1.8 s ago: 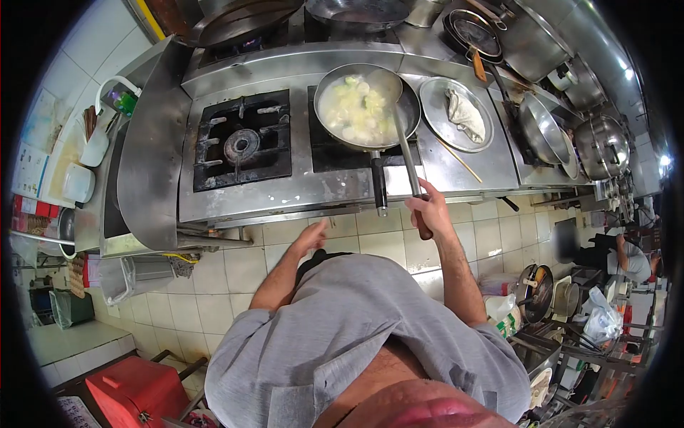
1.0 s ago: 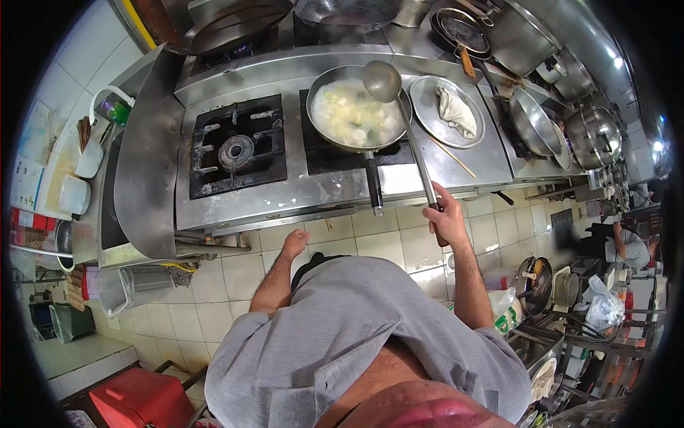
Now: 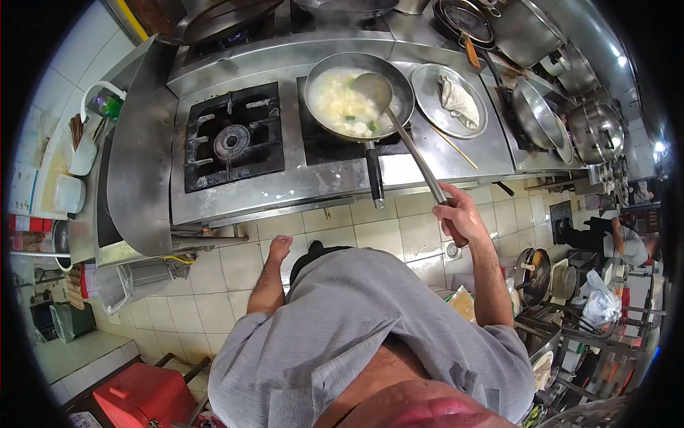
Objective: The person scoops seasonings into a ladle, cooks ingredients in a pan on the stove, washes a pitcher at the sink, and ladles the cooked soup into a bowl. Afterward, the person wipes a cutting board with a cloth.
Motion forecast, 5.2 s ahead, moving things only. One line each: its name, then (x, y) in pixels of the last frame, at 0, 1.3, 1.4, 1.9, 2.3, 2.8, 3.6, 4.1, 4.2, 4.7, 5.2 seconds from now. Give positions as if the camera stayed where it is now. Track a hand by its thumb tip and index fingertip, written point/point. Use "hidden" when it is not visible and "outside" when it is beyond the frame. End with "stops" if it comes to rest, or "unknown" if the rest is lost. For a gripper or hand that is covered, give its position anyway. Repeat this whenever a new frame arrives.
long steel ladle with wooden grip: (411, 148) (413, 156) (413, 158) (398, 154) (410, 154) (404, 159) (398, 160) (402, 155) (398, 160) (402, 156) (403, 145)
left hand: (292, 238)/(288, 239) (284, 256)/(277, 255) (283, 258)/(276, 258) (284, 254)/(278, 254) (285, 252)/(280, 253) (286, 253)/(282, 253) (289, 252)/(284, 252) (290, 253)/(285, 255) (289, 252)/(284, 254) (290, 251)/(285, 252) (291, 247)/(286, 248)
right hand: (437, 212)/(436, 187) (459, 228)/(453, 194) (457, 224)/(449, 193) (436, 201)/(424, 191) (439, 195)/(424, 184) (429, 198)/(412, 187) (410, 198)/(403, 187) (421, 193)/(409, 184) (409, 197)/(398, 186) (421, 198)/(407, 184) (412, 217)/(410, 189)

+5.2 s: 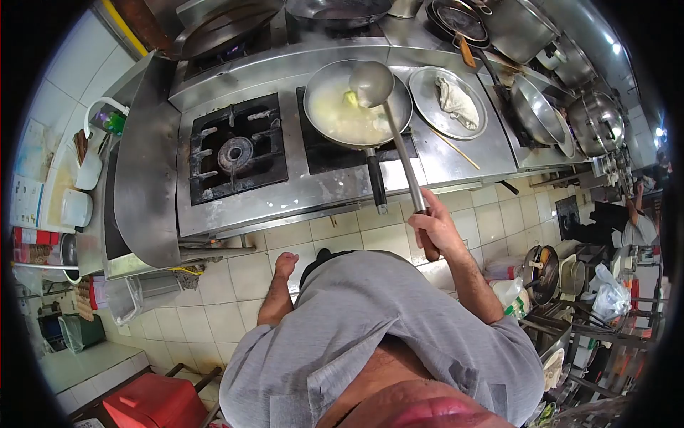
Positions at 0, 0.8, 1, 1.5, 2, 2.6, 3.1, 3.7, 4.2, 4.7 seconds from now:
long steel ladle with wooden grip: (402, 150) (434, 159) (431, 162) (430, 140) (428, 149) (431, 163) (427, 165) (405, 170) (402, 161) (402, 160)
left hand: (298, 255)/(293, 256) (301, 261)/(295, 258) (302, 261)/(296, 257) (302, 264)/(296, 260) (301, 268)/(296, 264) (299, 266)/(294, 261) (300, 269)/(295, 264) (298, 270)/(292, 266) (297, 262)/(293, 258) (298, 268)/(294, 265)
right hand: (414, 221)/(411, 194) (465, 221)/(462, 190) (470, 228)/(464, 199) (464, 195)/(457, 164) (474, 204)/(463, 175) (487, 222)/(471, 190) (485, 226)/(469, 193) (452, 217)/(432, 201) (435, 217)/(419, 202) (430, 211)/(415, 197)

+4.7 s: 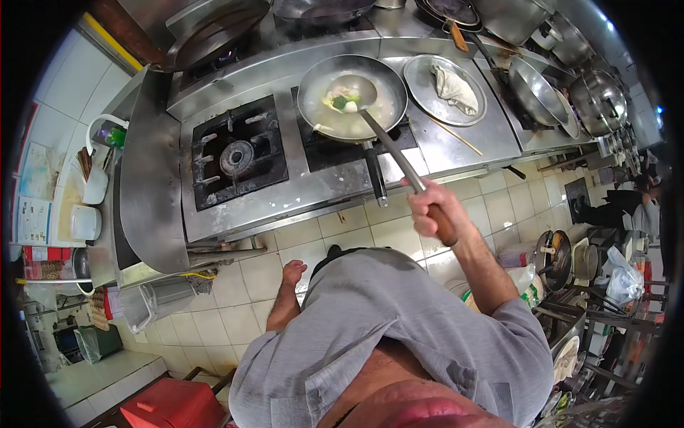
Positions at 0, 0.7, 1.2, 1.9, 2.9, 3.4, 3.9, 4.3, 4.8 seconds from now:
right hand: (426, 201)/(410, 187) (419, 199)/(401, 187) (410, 193)/(393, 183) (407, 197)/(396, 185) (405, 197)/(393, 186) (401, 194)/(391, 182) (409, 192)/(396, 180) (401, 194)/(390, 182) (413, 211)/(403, 191)

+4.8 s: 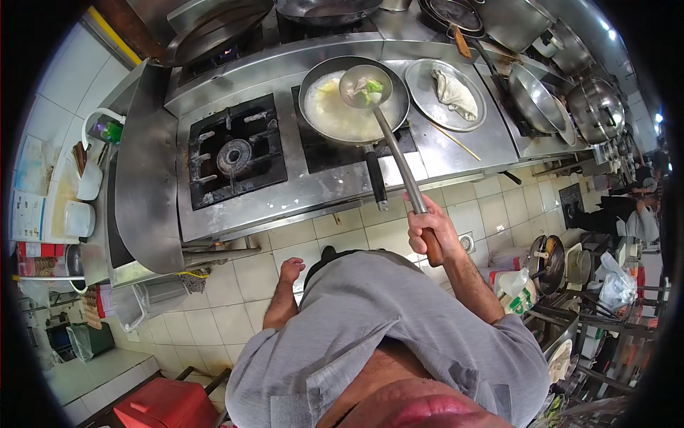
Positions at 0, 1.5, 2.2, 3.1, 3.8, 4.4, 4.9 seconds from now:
right hand: (416, 217)/(405, 196) (415, 204)/(402, 190) (416, 200)/(401, 188) (404, 201)/(393, 192) (413, 203)/(402, 191) (408, 214)/(401, 193) (428, 209)/(416, 191)

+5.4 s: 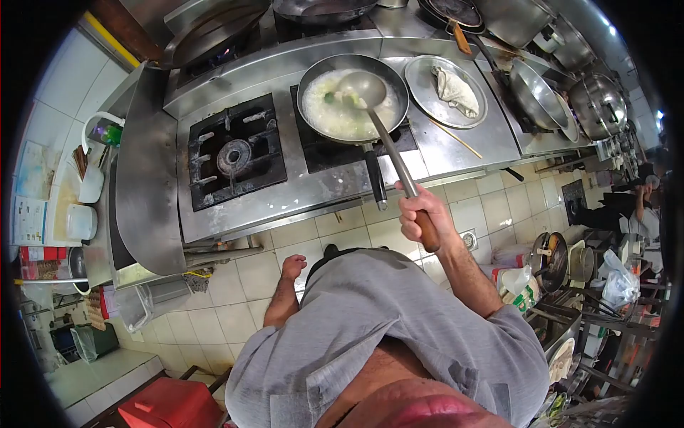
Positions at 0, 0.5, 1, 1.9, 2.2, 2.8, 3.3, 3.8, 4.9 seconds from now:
long steel ladle with wooden grip: (393, 153) (404, 148) (410, 144) (403, 134) (396, 144) (350, 158) (353, 157) (347, 159) (342, 160)
wooden chopsticks: (456, 138) (456, 138) (456, 138) (456, 138) (456, 138) (449, 134) (422, 117) (365, 114) (371, 111)
left hand: (305, 264)/(304, 259) (306, 263)/(305, 258) (306, 261)/(307, 256) (347, 243)/(347, 246) (413, 192)/(414, 195) (367, 200)/(358, 200) (365, 191)/(360, 193) (360, 193)/(353, 196) (354, 200)/(346, 197)
right hand: (411, 203)/(400, 188) (422, 218)/(413, 194) (436, 224)/(429, 194) (421, 197)/(419, 172) (409, 216)/(408, 193) (466, 148)/(469, 141) (443, 134)/(436, 127) (380, 119)/(379, 119) (380, 113)/(375, 112)

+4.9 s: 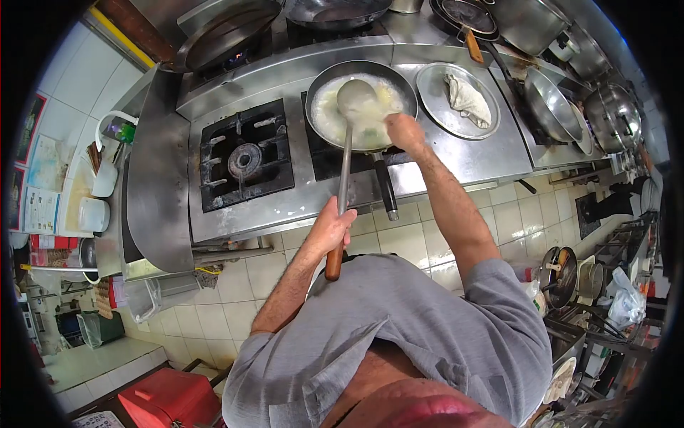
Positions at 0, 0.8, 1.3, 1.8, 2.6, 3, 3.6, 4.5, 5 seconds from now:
long steel ladle with wooden grip: (345, 171) (343, 169) (341, 172) (343, 172) (344, 170) (341, 170) (342, 173) (327, 165) (356, 174)
wooden chopsticks: (378, 121) (374, 114) (373, 129) (370, 129) (374, 126) (374, 118) (372, 115) (461, 161) (461, 167)
left hand: (355, 212)/(349, 208) (352, 211)/(347, 205) (348, 205)/(348, 202) (352, 206)/(351, 203) (352, 209)/(348, 204) (351, 210)/(346, 204) (349, 216)/(343, 212) (331, 213)/(321, 200) (358, 195)/(360, 200)
right hand: (387, 124)/(382, 122) (386, 127)/(382, 126) (388, 128)/(383, 127) (387, 126)/(382, 126) (388, 121)/(386, 121) (388, 124)/(383, 123) (383, 129)/(378, 126) (468, 182)/(468, 171) (443, 178)/(447, 177)

